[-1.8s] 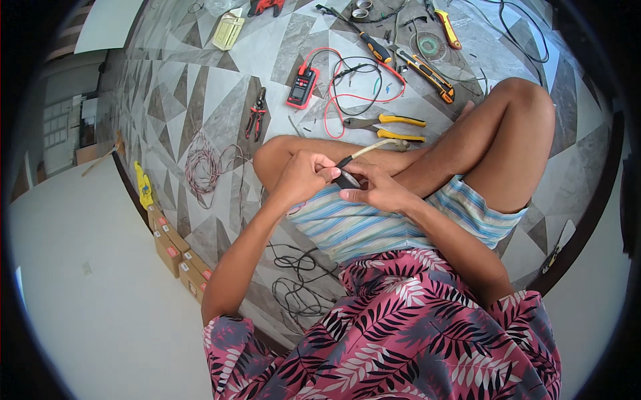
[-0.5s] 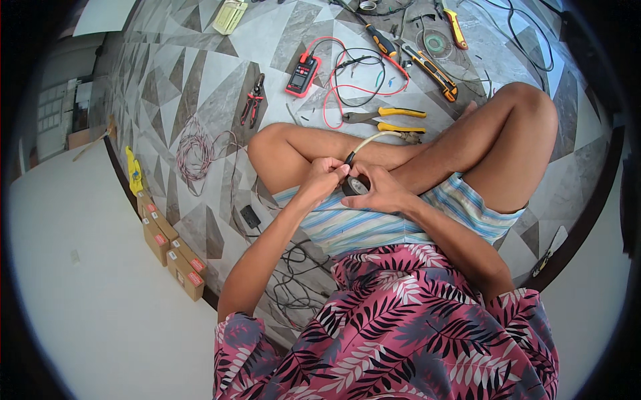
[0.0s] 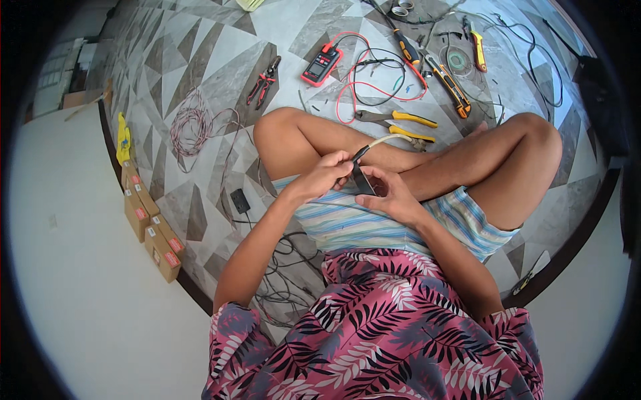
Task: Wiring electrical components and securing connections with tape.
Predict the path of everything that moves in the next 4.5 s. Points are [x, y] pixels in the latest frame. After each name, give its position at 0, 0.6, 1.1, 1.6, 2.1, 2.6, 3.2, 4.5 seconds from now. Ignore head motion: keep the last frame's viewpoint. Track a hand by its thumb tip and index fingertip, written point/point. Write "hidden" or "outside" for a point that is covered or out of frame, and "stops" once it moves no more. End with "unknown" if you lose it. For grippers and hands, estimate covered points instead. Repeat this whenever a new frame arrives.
black electrical tape roll: [366, 183] [372, 182] [349, 139] [359, 132] [365, 131] [369, 125] [365, 139] [365, 182]
left hand: [351, 165]/[354, 166] [344, 173]/[354, 159] [351, 166]/[345, 155] [346, 165]/[340, 152] [364, 163]/[353, 147] [385, 155]/[365, 107] [389, 167]/[380, 137] [364, 170]/[373, 162]
right hand: [356, 202]/[357, 181] [377, 207]/[372, 189] [346, 135]/[360, 143] [369, 156]/[381, 167] [375, 152]/[384, 162] [379, 145]/[390, 158] [388, 152]/[393, 167] [376, 159]/[373, 155]

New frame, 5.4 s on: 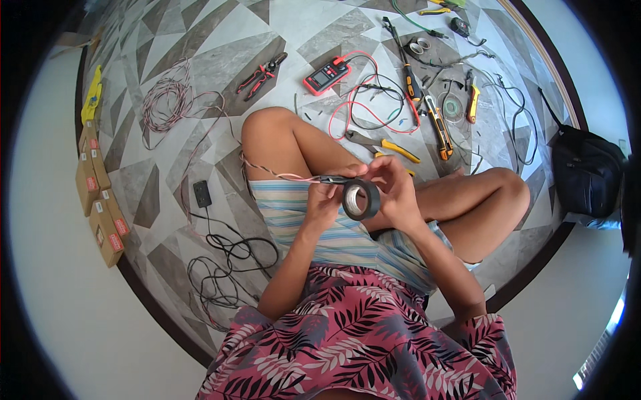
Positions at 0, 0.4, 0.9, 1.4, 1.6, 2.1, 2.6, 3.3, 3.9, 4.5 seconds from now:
black electrical tape roll: [361, 199] [374, 161] [368, 146] [364, 146] [361, 149] [379, 140] [340, 154] [349, 163] [354, 160] [359, 150]
red-black twisted cable with beige plug: [335, 180] [351, 149] [353, 134] [347, 134] [340, 135] [351, 145] [363, 156] [362, 145] [356, 148] [346, 147]
left hand: [351, 187]/[354, 172] [354, 156]/[364, 150] [353, 140]/[364, 144] [351, 141]/[359, 144] [344, 140]/[354, 144] [344, 156]/[351, 155] [360, 161]/[369, 158] [363, 163]/[365, 147] [352, 155]/[359, 161] [339, 149]/[350, 155]
right hand: [364, 188]/[365, 165] [383, 187]/[381, 161] [361, 156]/[372, 147] [354, 154]/[370, 149] [352, 158]/[363, 152] [372, 149]/[376, 136] [362, 161]/[341, 154] [351, 180]/[363, 161] [345, 176]/[360, 165] [353, 155]/[370, 152]

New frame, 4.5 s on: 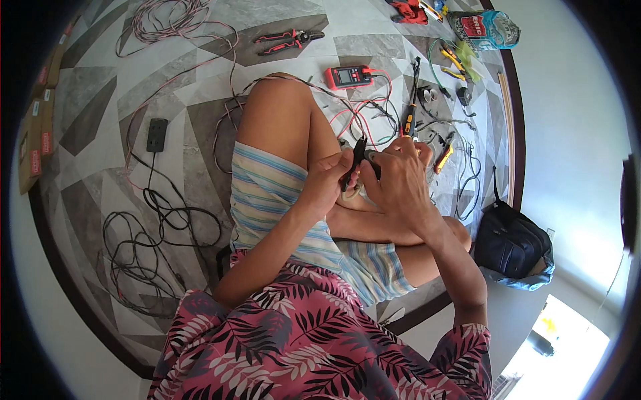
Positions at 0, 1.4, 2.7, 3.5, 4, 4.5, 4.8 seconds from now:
black electrical tape roll: [373, 164] [339, 152] [377, 158] [355, 153] [345, 143] [380, 164] [374, 164]
red-black twisted cable with beige plug: [358, 155] [359, 165] [359, 152] [368, 174] [353, 127] [360, 162] [353, 176]
left hand: [350, 153]/[358, 164] [353, 170]/[363, 164] [360, 147]/[366, 155] [360, 168]/[372, 162] [366, 175]/[371, 160] [353, 168]/[365, 156] [360, 163]/[365, 161]
right hand: [367, 167]/[380, 170] [372, 154]/[368, 133] [367, 165]/[379, 161] [373, 166]/[362, 155] [352, 170]/[348, 142] [373, 176]/[386, 167] [371, 183]/[378, 171]

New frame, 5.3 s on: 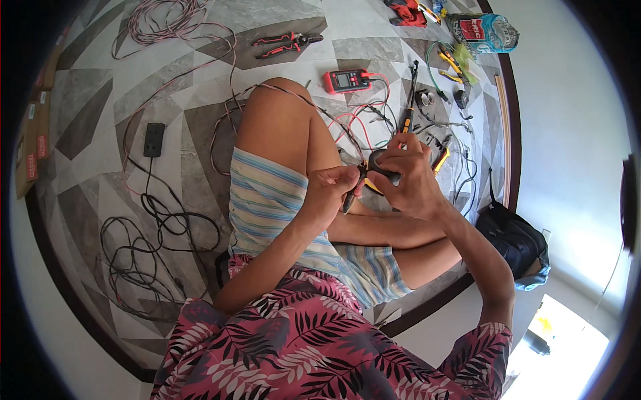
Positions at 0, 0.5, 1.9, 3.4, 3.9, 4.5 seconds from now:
black electrical tape roll: [384, 165] [344, 164] [380, 164] [373, 154] [376, 155] [363, 158]
red-black twisted cable with beige plug: [357, 182] [361, 191] [349, 174] [356, 176] [356, 181] [348, 171]
left hand: [356, 170]/[362, 178] [357, 184]/[370, 179] [349, 161]/[358, 166] [354, 172]/[358, 154] [355, 170]/[363, 176] [349, 158]/[351, 154]
right hand: [377, 180]/[382, 174] [360, 177]/[350, 166] [369, 177]/[379, 171] [391, 166]/[381, 155] [393, 163]/[388, 154] [359, 172]/[369, 166]

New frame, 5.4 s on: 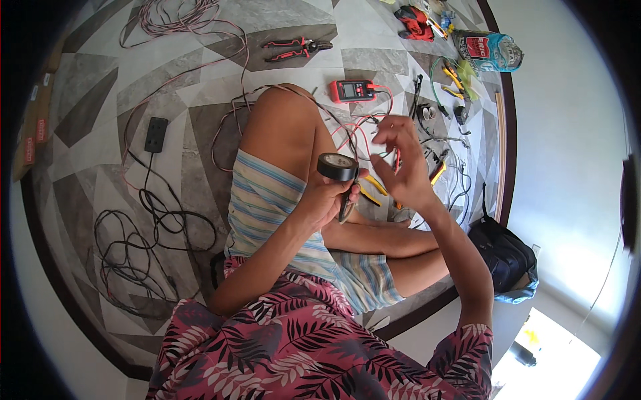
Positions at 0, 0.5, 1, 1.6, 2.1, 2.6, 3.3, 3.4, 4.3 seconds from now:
black electrical tape roll: [337, 167] [369, 167] [343, 156] [362, 165] [356, 160] [342, 155] [351, 172] [363, 167] [484, 264]
red-black twisted cable with beige plug: [348, 196] [347, 187] [350, 188] [336, 186] [345, 174] [351, 188] [334, 185] [334, 177] [310, 166]
left hand: [353, 180]/[357, 163] [348, 176]/[342, 153] [354, 180]/[357, 165] [342, 172]/[352, 150] [347, 163]/[351, 160] [351, 174]/[353, 151] [337, 164]/[348, 153] [335, 158]/[348, 151] [328, 125]/[322, 116]
right hand: [372, 160]/[376, 139] [369, 174]/[377, 163] [360, 168]/[356, 148] [351, 180]/[373, 171] [350, 168]/[358, 165] [363, 172]/[353, 160] [362, 190]/[358, 165] [365, 188]/[373, 173] [481, 270]/[473, 267]

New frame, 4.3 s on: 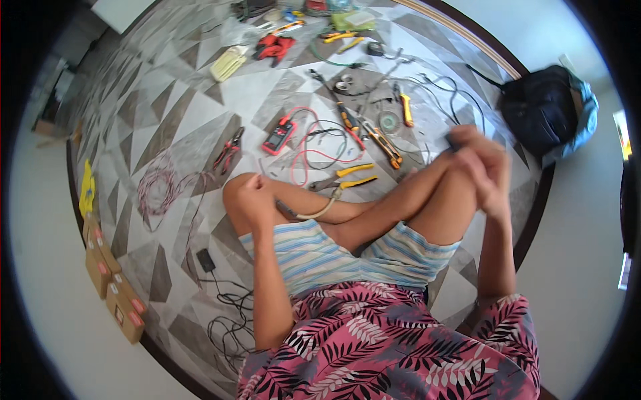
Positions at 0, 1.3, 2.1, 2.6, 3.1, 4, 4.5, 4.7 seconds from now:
black electrical tape roll: [455, 142] [485, 234] hidden hidden hidden hidden hidden hidden
red-black twisted cable with beige plug: [286, 209] [251, 160] [251, 160] [251, 160] [251, 160] [247, 163] [180, 295] [221, 276]
orange and black utility knife: [383, 144] [393, 107] outside [378, 16] [256, 56] [265, 79] [248, 86] [248, 86]
left hand: [266, 178]/[260, 177] [224, 255]/[221, 251] [298, 304]/[289, 296] [335, 189]/[318, 158] [291, 303]/[283, 304] [296, 199]/[295, 194] [121, 314]/[115, 298] [167, 262]/[177, 241]
right hand: [459, 150]/[455, 155] [387, 126]/[394, 121] outside [380, 4]/[383, 24] [254, 51]/[256, 58] [280, 81]/[279, 75] [263, 210]/[236, 197] [248, 242]/[214, 230]

